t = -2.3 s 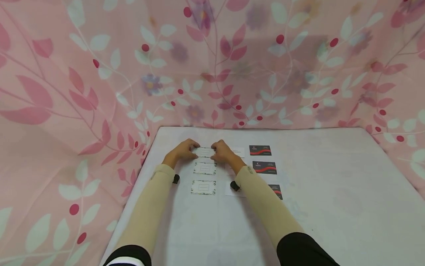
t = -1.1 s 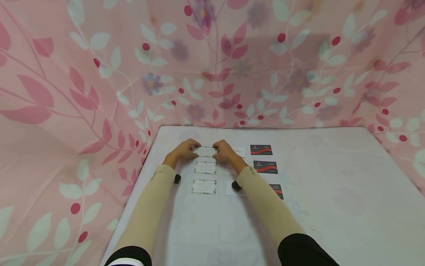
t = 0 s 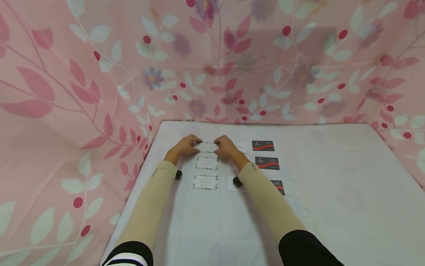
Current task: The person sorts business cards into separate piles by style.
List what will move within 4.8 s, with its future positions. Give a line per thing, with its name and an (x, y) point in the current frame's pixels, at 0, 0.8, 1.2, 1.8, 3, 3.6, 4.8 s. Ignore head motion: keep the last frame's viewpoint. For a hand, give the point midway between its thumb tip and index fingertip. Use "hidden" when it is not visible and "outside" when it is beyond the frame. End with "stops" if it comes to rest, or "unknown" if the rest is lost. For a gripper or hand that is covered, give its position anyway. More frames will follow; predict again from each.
left hand: (199, 147) (199, 147) (199, 146) (197, 145) (201, 158) (201, 161) (202, 163)
right hand: (212, 147) (213, 147) (213, 146) (214, 147) (210, 157) (211, 163) (211, 163)

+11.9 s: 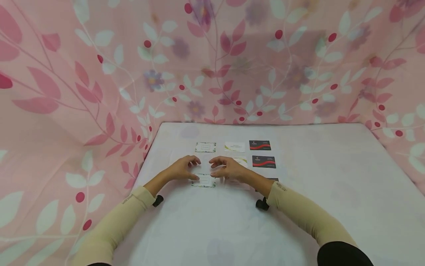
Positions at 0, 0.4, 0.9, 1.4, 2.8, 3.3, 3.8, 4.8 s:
white floral-bordered business card: (204, 180) (204, 180) (205, 180) (204, 181) (205, 156) (206, 146) stops
left hand: (198, 172) (199, 175) (198, 178) (199, 179) (197, 157) (199, 147) (199, 144) (200, 148)
right hand: (209, 169) (208, 173) (210, 180) (210, 179) (209, 158) (210, 148) stops

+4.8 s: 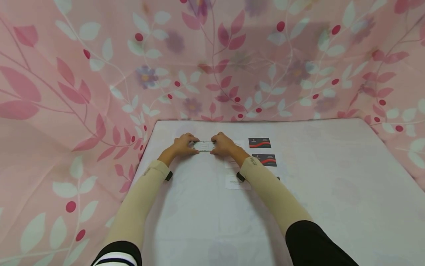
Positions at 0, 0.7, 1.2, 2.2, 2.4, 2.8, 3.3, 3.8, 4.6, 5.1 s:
left hand: (198, 147) (196, 147) (196, 147) (205, 141) (211, 142) (222, 140) (228, 142) (227, 145) stops
right hand: (209, 147) (209, 147) (209, 147) (226, 138) (234, 137) (240, 137) (239, 145) stops

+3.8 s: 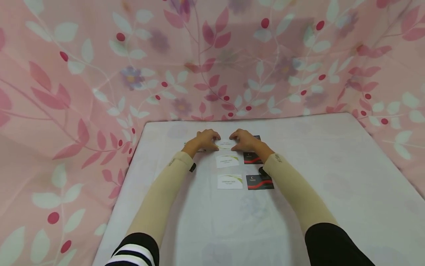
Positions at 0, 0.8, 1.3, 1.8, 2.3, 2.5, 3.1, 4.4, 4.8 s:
left hand: (218, 145) (217, 146) (218, 146) (218, 146) (220, 143) (221, 143) (216, 155) (218, 162) (219, 161)
right hand: (229, 144) (229, 145) (229, 145) (229, 145) (229, 143) (230, 142) (233, 150) (231, 162) (231, 155)

